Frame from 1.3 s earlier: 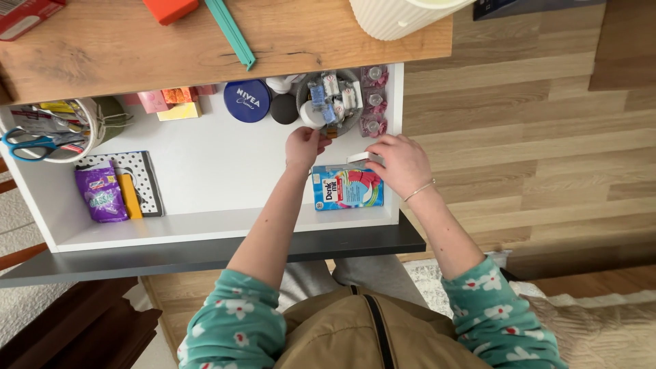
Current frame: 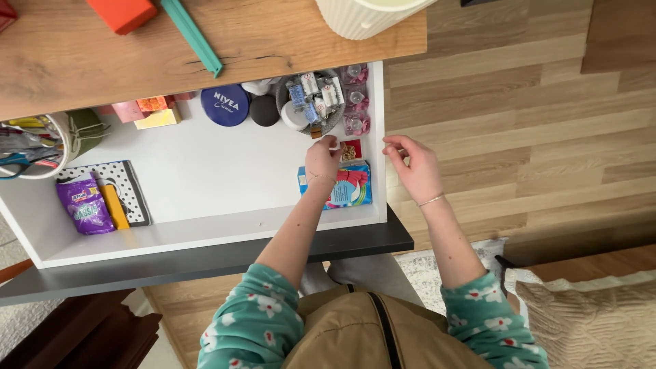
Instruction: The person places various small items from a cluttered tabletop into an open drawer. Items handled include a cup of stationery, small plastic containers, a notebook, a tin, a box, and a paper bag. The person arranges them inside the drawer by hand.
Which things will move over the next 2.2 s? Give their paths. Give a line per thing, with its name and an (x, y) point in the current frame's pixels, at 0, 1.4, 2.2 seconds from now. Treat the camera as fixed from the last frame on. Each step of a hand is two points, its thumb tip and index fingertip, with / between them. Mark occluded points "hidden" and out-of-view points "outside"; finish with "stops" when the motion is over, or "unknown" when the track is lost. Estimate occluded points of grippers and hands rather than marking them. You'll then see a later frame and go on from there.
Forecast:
teal plastic bag clip: (193, 37) (200, 118) (61, 149)
left hand: (341, 152)/(336, 141) (179, 152)/(177, 132) (70, 189)/(34, 159)
right hand: (389, 149)/(383, 141) (209, 136)/(208, 120) (75, 144)/(68, 143)

